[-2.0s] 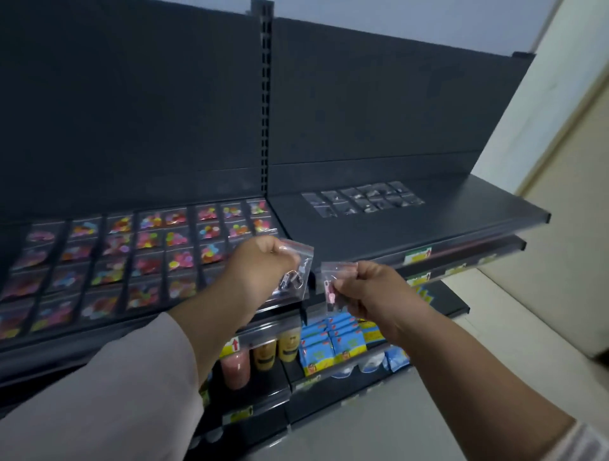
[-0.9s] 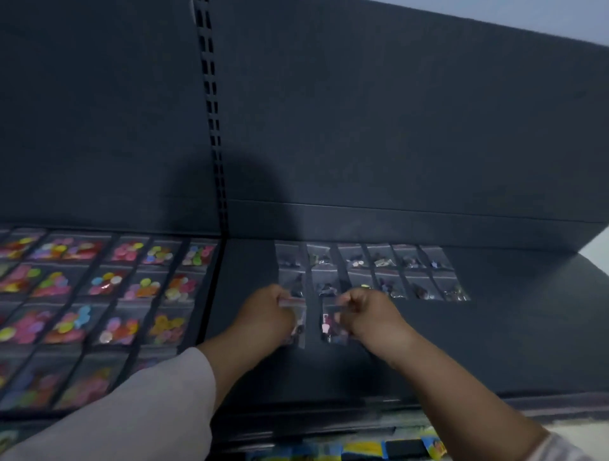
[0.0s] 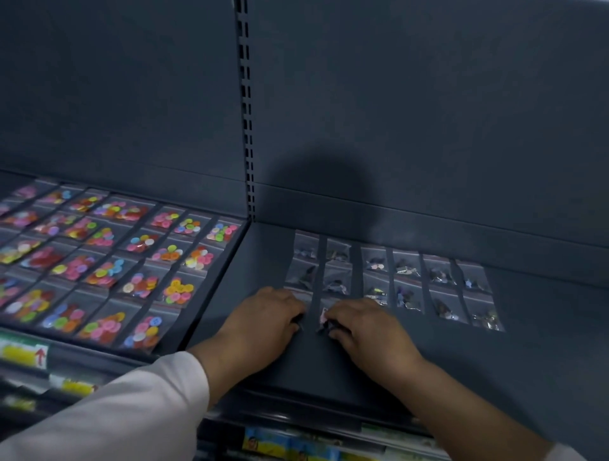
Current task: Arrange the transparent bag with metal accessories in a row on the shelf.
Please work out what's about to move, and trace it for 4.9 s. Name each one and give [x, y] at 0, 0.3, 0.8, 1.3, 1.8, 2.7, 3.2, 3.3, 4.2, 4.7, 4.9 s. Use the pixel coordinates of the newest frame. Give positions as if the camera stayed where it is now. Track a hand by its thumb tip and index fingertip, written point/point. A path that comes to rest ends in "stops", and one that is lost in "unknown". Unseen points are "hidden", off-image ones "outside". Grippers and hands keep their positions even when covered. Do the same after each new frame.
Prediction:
left hand: [302, 317]/[310, 307] [303, 315]/[311, 305] [278, 306]/[281, 292] [104, 292]/[110, 279] outside outside outside outside outside outside outside
right hand: [328, 328]/[320, 313] [330, 327]/[322, 314] [313, 305]/[308, 295] [165, 286]/[162, 260] outside outside outside outside outside outside outside

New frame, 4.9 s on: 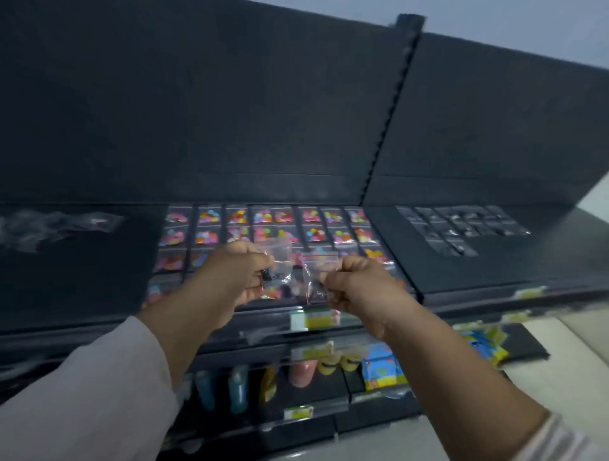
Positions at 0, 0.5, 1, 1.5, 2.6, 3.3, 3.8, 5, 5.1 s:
clear bag of metal accessories: [276, 263] [441, 276] [473, 228] [494, 234] [490, 248] [488, 246] stops
clear bag of metal accessories: [319, 276] [487, 300] [518, 245] [523, 237] [514, 246] [505, 245] stops
left hand: [272, 258]/[271, 257] [437, 271]/[432, 267] [469, 225]/[466, 221] [488, 232]/[487, 228] [487, 274]/[493, 263] [484, 257]/[483, 250] [484, 244]/[472, 238] [174, 399]/[123, 362] [141, 388]/[91, 356]
right hand: [317, 276]/[321, 276] [480, 300]/[491, 300] [517, 242]/[517, 246] [520, 240]/[527, 237] [519, 254]/[511, 254] [511, 254]/[504, 251] [502, 239]/[487, 232] [233, 333]/[205, 304] [203, 322]/[175, 295]

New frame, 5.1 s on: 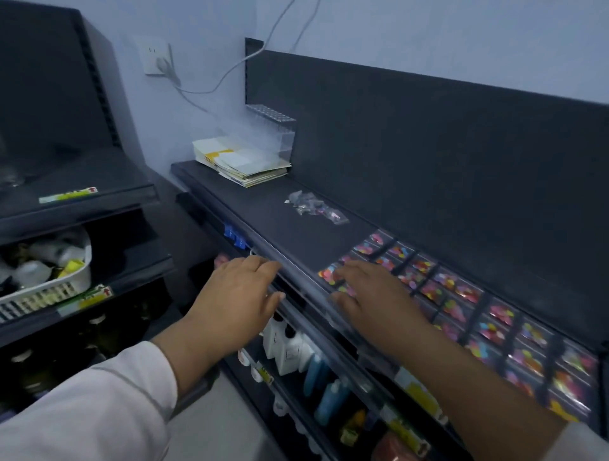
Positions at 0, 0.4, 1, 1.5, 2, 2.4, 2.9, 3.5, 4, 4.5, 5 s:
clear bag of silver metal accessories: hidden hidden [290, 190] [301, 196] [303, 191] [319, 198] [378, 274] outside outside outside outside
clear bag with white zipper pull: hidden hidden [304, 205] [307, 207] [309, 215] [326, 219] [395, 277] outside outside outside outside
left hand: [286, 289]/[283, 260] [279, 225]/[275, 207] [287, 192]/[286, 188] [295, 197]/[294, 195] [305, 186]/[304, 183] [316, 201]/[316, 194] [383, 276]/[390, 266] outside outside outside outside
right hand: [333, 290]/[333, 266] [320, 228]/[324, 218] [306, 205]/[310, 212] [303, 206]/[311, 207] [313, 220]/[314, 213] [324, 227]/[333, 217] [389, 271]/[392, 267] outside outside outside outside

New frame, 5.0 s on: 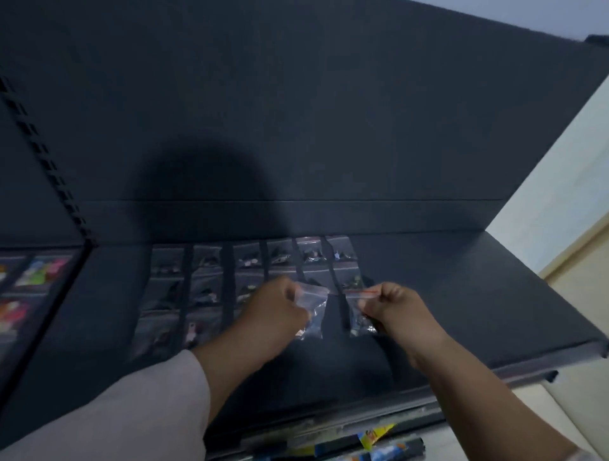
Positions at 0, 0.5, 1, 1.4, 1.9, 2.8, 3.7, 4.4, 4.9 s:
clear bag of silver metal accessories: [310, 310] [343, 317] [333, 312] [334, 309] [332, 320] stops
left hand: [307, 313]/[309, 301] [337, 317]/[328, 270] [323, 349]/[335, 341] [329, 325]/[336, 317] [321, 329]/[321, 305] outside unknown
right hand: [358, 303]/[360, 304] [375, 304]/[371, 285] [367, 324]/[358, 315] [364, 325]/[357, 316] [360, 305]/[351, 294] outside unknown

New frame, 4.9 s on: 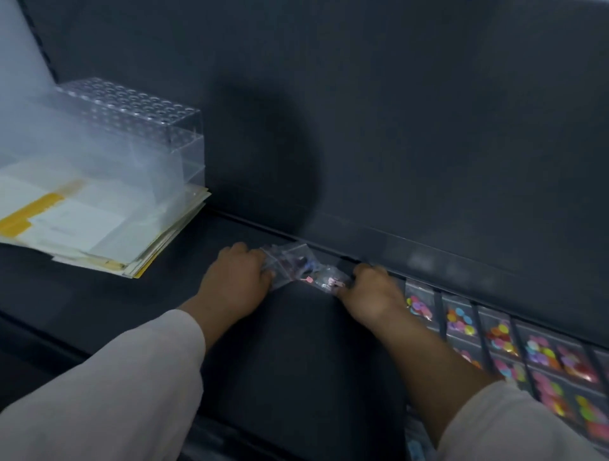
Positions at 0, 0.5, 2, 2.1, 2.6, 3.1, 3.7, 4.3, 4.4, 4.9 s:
clear bag of metal accessories: [268, 261] [260, 262] hidden hidden outside outside outside outside outside outside
clear bag of pinkish metal accessories: [332, 280] [335, 294] hidden hidden outside outside outside outside outside outside
left hand: [271, 271]/[263, 259] [257, 261]/[245, 251] unknown
right hand: [334, 285]/[353, 277] [333, 299]/[345, 290] unknown

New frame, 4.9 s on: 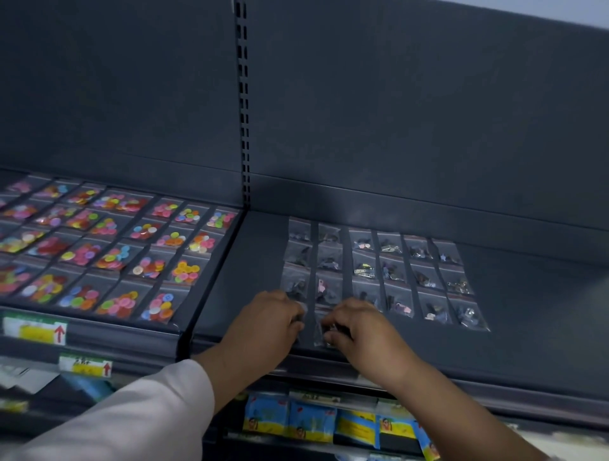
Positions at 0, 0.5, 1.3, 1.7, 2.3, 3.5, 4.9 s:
clear bag of pinkish metal accessories: [325, 328] hidden hidden hidden hidden hidden outside
left hand: [302, 315]/[302, 315] [263, 297]/[262, 271] outside outside outside outside outside
right hand: [323, 329]/[318, 320] [299, 297]/[298, 279] outside outside outside outside outside

